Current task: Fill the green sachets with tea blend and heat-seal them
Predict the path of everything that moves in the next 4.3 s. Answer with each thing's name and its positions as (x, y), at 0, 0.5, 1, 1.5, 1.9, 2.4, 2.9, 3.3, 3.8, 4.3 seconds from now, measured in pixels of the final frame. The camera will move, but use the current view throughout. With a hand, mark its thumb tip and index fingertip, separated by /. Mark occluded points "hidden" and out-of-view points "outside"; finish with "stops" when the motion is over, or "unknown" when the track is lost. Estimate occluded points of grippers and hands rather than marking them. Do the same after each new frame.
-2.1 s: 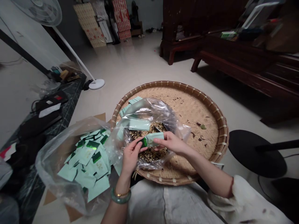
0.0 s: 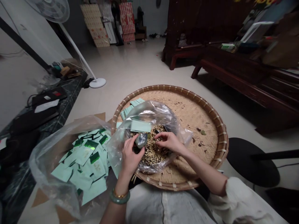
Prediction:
green foil sachet: (141, 141) (147, 141) (146, 142) (146, 141) (148, 141) (145, 144) (144, 144) (149, 141) (154, 140) (154, 152)
left hand: (141, 146)/(139, 135) (145, 146)/(146, 134) (147, 146)/(146, 134) (147, 146)/(145, 133) (148, 146)/(145, 131) (148, 147)/(139, 131) (148, 147)/(135, 130) (150, 151)/(140, 132) (151, 153)/(148, 142) (153, 146)/(152, 142)
right hand: (155, 143)/(154, 139) (161, 142)/(154, 137) (156, 143)/(146, 133) (158, 140)/(147, 133) (155, 138)/(147, 129) (149, 140)/(142, 132) (147, 143)/(145, 139) (157, 136)/(156, 139) (161, 137)/(161, 129) (157, 148)/(162, 143)

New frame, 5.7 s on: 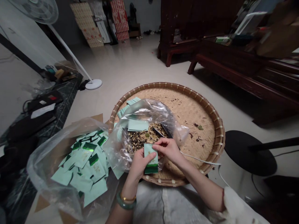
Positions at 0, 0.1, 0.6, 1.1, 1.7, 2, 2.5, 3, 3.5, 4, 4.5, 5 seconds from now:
green foil sachet: (151, 158) (150, 157) (147, 155) (150, 158) (150, 151) (150, 150) (148, 148) (148, 150) (151, 151) (103, 146) hidden hidden
black handheld heat sealer: (164, 132) (164, 132) (163, 133) (157, 145) (160, 138) (161, 138) (166, 138) (159, 139) (158, 130) (164, 131) stops
left hand: (157, 153)/(155, 150) (157, 151)/(155, 150) (154, 150)/(152, 148) (157, 153)/(155, 150) (147, 145)/(150, 146) (146, 145)/(148, 147) (144, 145)/(145, 149) (145, 145)/(145, 150) (147, 147)/(147, 152) (103, 152)/(113, 142) (122, 145)/(121, 138) (147, 149)/(146, 148)
right hand: (152, 145)/(154, 147) (155, 141)/(156, 142) (165, 139)/(164, 126) (161, 149)/(153, 142) (161, 141)/(156, 136) (161, 141)/(157, 137) (164, 138)/(159, 135) (161, 141)/(156, 137) (158, 134)/(156, 131) (143, 130)/(141, 127) (139, 126)/(137, 126) (153, 143)/(146, 135)

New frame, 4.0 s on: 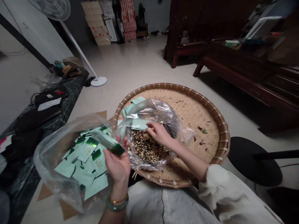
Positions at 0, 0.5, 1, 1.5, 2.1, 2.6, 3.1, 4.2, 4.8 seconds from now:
green foil sachet: hidden hidden (153, 151) (156, 154) (154, 144) (154, 144) (151, 143) (136, 141) (141, 140)
left hand: (109, 147)/(118, 139) (126, 142)/(126, 135) (151, 148)/(149, 147) (153, 150)/(153, 150) (148, 147)/(149, 145) (143, 141)/(148, 141) (149, 147)/(152, 135) (139, 143)/(135, 134) (141, 144)/(139, 134)
right hand: (147, 129)/(146, 126) (143, 125)/(141, 125) (157, 143)/(151, 134) (158, 144)/(153, 137) (162, 142)/(158, 143) (155, 147)/(151, 148) (152, 140)/(153, 150) (152, 146)/(143, 139) (157, 142)/(154, 139)

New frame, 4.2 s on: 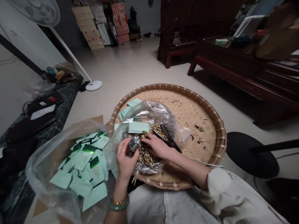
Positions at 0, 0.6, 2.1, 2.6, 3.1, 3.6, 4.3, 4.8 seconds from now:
green foil sachet: (133, 146) (138, 144) (148, 142) (146, 146) (148, 146) (151, 156) (151, 152) (149, 153)
left hand: (136, 147)/(132, 138) (139, 148)/(136, 137) (149, 151)/(145, 138) (145, 154)/(143, 146) (147, 155)/(143, 145) (148, 146)/(147, 147) (155, 150)/(153, 146) (154, 150)/(153, 148)
right hand: (150, 149)/(141, 143) (155, 145)/(151, 142) (157, 142)/(156, 144) (159, 143)/(156, 137) (156, 137)/(156, 135) (153, 146)/(159, 149) (163, 139)/(161, 127) (166, 143)/(160, 133)

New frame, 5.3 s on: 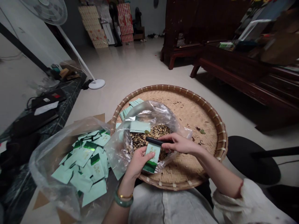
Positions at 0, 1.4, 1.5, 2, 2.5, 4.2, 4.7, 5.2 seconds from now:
black handheld heat sealer: (160, 143) (160, 143) (160, 143) (167, 142) (159, 137) (167, 135) stops
left hand: (156, 152)/(156, 151) (148, 147)/(150, 154) (148, 147)/(150, 153) (146, 147)/(149, 152) (151, 149)/(152, 156) (98, 150)/(97, 137) (108, 150)/(106, 137) (114, 148)/(113, 137)
right hand: (161, 147)/(155, 144) (159, 145)/(155, 143) (159, 145)/(155, 143) (163, 141)/(157, 141) (157, 137)/(155, 137) (138, 130)/(139, 128) (140, 126)/(138, 126) (140, 127)/(138, 128)

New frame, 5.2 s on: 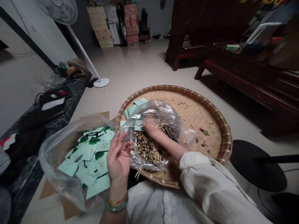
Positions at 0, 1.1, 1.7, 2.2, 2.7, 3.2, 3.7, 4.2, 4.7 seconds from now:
green foil sachet: hidden (156, 155) (157, 158) (157, 159) (156, 145) (157, 144) (155, 144) (148, 144) (143, 143)
left hand: (121, 143)/(120, 133) (152, 145)/(148, 156) (152, 148)/(152, 158) (154, 151)/(158, 153) (152, 148)/(154, 144) (147, 142)/(147, 135) (153, 149)/(154, 135) (152, 146)/(150, 136) (148, 145)/(142, 136)
right hand: (144, 125)/(142, 127) (156, 145)/(149, 140) (159, 147)/(153, 142) (159, 149)/(159, 148) (165, 143)/(162, 144) (162, 139)/(155, 147) (157, 138)/(156, 148) (165, 134)/(157, 139) (161, 154)/(152, 139)

